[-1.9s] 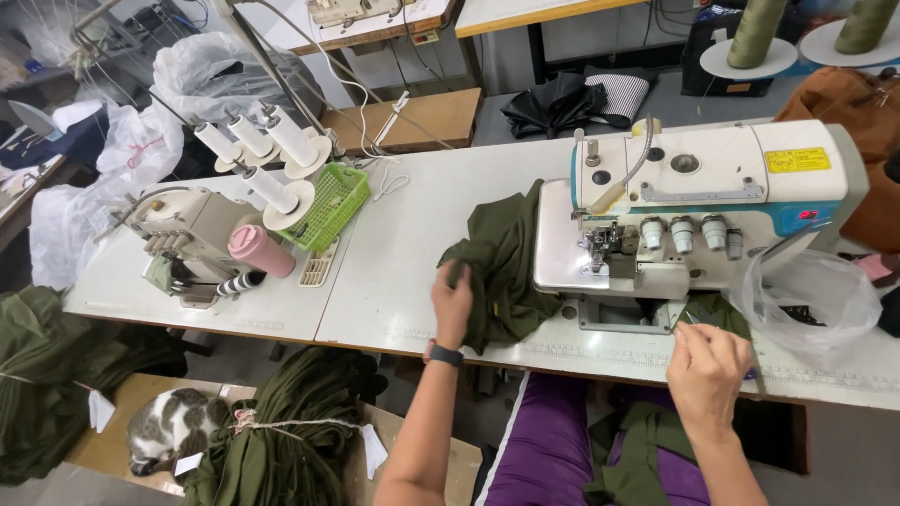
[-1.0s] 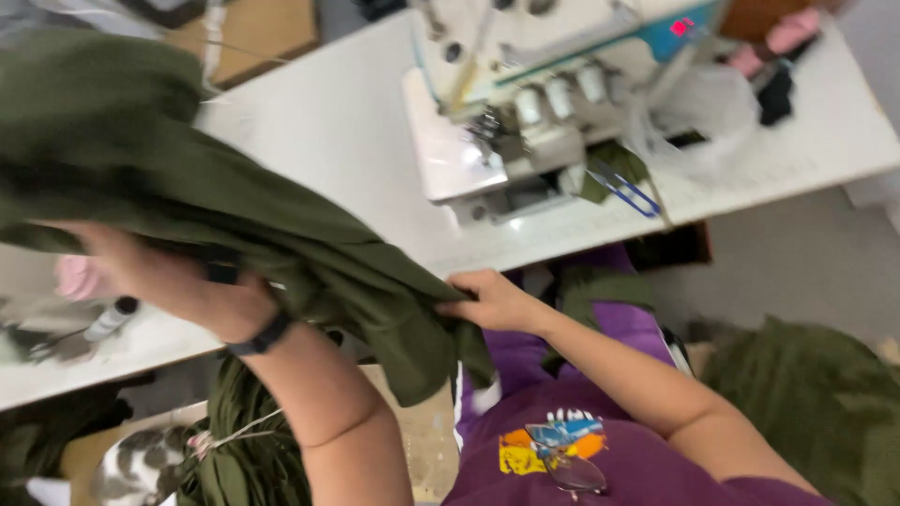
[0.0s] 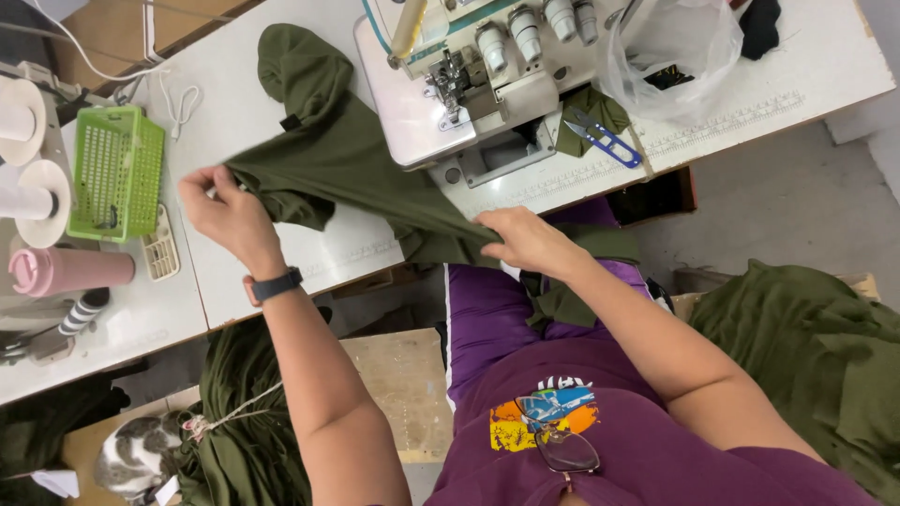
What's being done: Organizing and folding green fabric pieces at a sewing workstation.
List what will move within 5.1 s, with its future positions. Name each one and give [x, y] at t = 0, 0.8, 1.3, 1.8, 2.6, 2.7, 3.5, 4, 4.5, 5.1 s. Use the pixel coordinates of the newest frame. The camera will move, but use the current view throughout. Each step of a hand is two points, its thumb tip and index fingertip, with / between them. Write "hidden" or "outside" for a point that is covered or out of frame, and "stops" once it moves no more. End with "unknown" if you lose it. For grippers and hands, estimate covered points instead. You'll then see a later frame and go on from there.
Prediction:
large olive green garment: [337, 152] [336, 162] [304, 173] [316, 188] [354, 201] [357, 208] [331, 198] stops
small olive green fabric strip: [579, 274] [579, 274] [579, 274] [579, 274] [579, 274] [579, 274] [575, 261] [574, 264] [578, 282] [565, 289]
left hand: [213, 170]/[214, 171] [459, 235]/[460, 223] [435, 240]/[440, 239] [401, 214]/[402, 213] [362, 176]/[358, 185] [367, 176]/[365, 189] [496, 243]/[495, 259] [557, 308]/[567, 273] [575, 310]/[569, 304] [565, 303]/[562, 297]
right hand: [483, 251]/[471, 229] [506, 197]/[493, 177] [443, 249]/[437, 189] [493, 197]/[483, 164] [467, 201]/[471, 193] [477, 203]/[488, 205] [578, 275]/[579, 264] [570, 293]/[567, 293] [605, 260]/[600, 259] [569, 288]/[558, 263]

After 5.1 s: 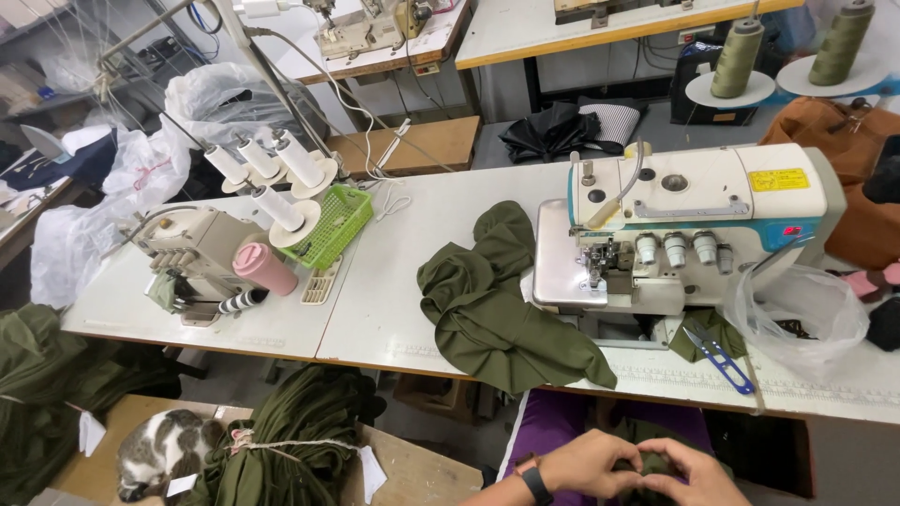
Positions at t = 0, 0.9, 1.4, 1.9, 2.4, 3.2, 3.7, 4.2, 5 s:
small olive green fabric strip: [650, 453] [634, 404] [613, 419] [574, 381] [568, 335] [574, 313] [573, 313] [591, 314] [588, 314]
left hand: [640, 482]/[637, 477] [617, 394]/[639, 380] [628, 407]/[630, 419] [594, 394]/[592, 385] [582, 328]/[583, 334] [580, 322]/[585, 322] [579, 327]/[582, 334] [570, 331]/[576, 332] [575, 360]/[577, 359]
right hand: [643, 481]/[638, 450] [641, 399]/[629, 387] [637, 421]/[628, 409] [610, 396]/[606, 406] [605, 327]/[595, 334] [598, 317]/[592, 323] [594, 320]/[588, 321] [637, 336]/[630, 331] [633, 338]/[629, 338]

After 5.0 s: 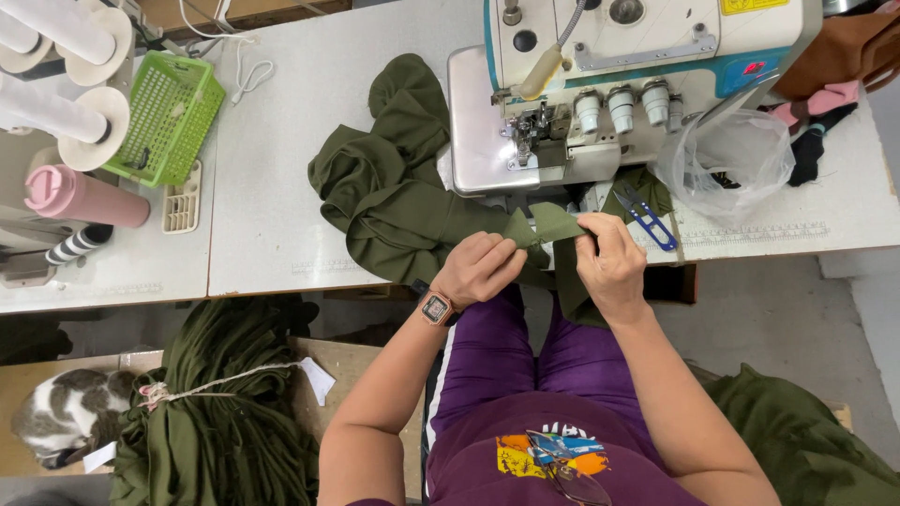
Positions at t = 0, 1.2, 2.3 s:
small olive green fabric strip: [560, 242] [547, 257] [556, 333]
left hand: [521, 258]/[522, 255] [517, 234]/[524, 228] [542, 304]/[563, 302]
right hand: [580, 218]/[576, 220] [555, 226]/[568, 234] [574, 315]/[556, 322]

